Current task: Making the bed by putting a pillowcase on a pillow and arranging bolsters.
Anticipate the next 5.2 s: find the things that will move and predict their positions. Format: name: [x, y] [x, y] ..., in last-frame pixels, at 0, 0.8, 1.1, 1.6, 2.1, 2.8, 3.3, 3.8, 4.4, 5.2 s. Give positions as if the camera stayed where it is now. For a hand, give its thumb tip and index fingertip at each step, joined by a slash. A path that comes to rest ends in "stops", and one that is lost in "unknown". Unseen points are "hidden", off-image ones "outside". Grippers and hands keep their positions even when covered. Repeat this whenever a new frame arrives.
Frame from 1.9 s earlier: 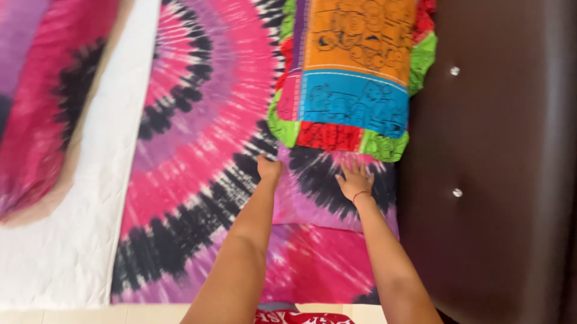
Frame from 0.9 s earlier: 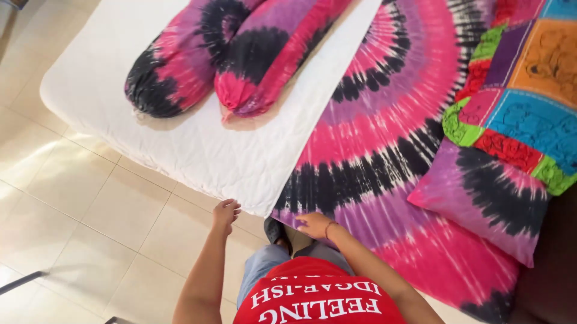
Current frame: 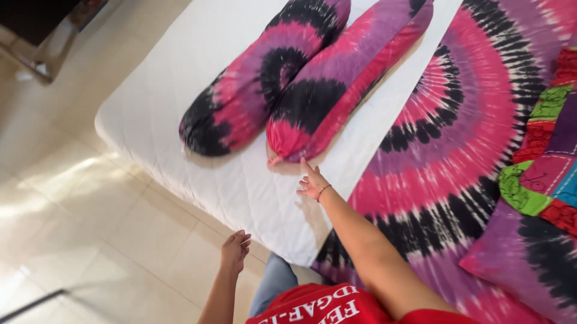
tie-dye bolster with black patch: [347, 79] [359, 143] [342, 214] [355, 193] [357, 185] [352, 190] [372, 190] [483, 120] [477, 122] [484, 121]
left hand: [242, 229]/[245, 228] [284, 165]/[295, 183] [320, 177]/[322, 191] [352, 167]/[335, 157] unknown
right hand: [302, 161]/[313, 166] [372, 227]/[360, 221] outside/[371, 317] [392, 206]/[409, 199] [394, 132]/[417, 120] outside/[388, 316] [376, 312]/[386, 302] [475, 174]/[484, 172] [481, 162]/[510, 167] [356, 213]/[354, 207]

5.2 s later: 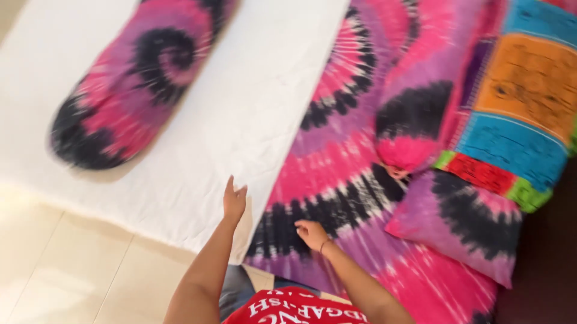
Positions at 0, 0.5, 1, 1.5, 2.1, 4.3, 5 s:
tie-dye bolster with black spiral: [146, 72] [146, 72] [191, 64] [261, 185] [325, 153] [320, 162] [364, 47]
left hand: [245, 187]/[231, 177] [142, 197]/[135, 194] [101, 199]/[119, 198] [198, 151]/[221, 155] [334, 176]/[309, 151] [308, 143]/[290, 137] [354, 6]/[339, 1]
right hand: [298, 229]/[295, 222] [143, 149]/[163, 151] [151, 126]/[152, 128] [310, 290]/[309, 269] [341, 274]/[345, 259] [318, 283]/[322, 264] [355, 125]/[370, 118]

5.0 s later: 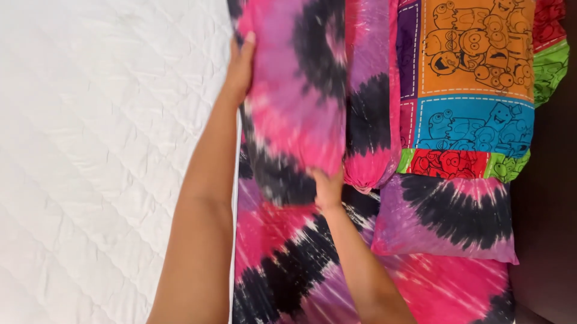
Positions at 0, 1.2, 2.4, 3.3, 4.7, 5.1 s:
tie-dye bolster with black patch: [370, 83] [375, 105] [368, 161] [368, 161] [368, 161] hidden
tie-dye bolster with black spiral: [293, 76] [305, 93] [296, 151] stops
left hand: [257, 50]/[242, 42] [295, 155]/[283, 151] [307, 261]/[305, 255] outside outside outside
right hand: [311, 170]/[325, 155] [371, 162]/[388, 166] [335, 236]/[334, 232] outside/[266, 318] [208, 205]/[204, 185] outside

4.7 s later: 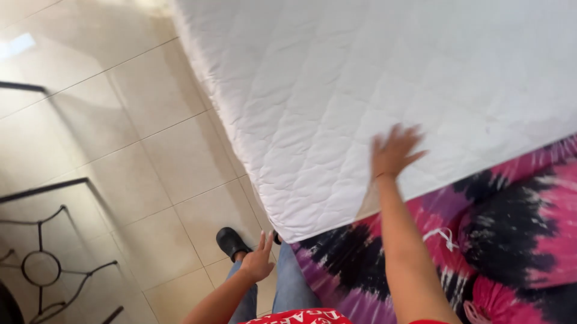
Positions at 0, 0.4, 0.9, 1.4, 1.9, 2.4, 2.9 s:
left hand: [271, 268]/[267, 234] [242, 272]/[239, 256] [215, 281]/[208, 269] [206, 249]/[203, 235] [136, 236]/[137, 223] outside outside
right hand: [377, 144]/[398, 130] [279, 264]/[272, 254] [290, 229]/[288, 215] [251, 237]/[242, 222] [224, 203]/[217, 189] [110, 154]/[107, 140] [45, 70]/[50, 56]

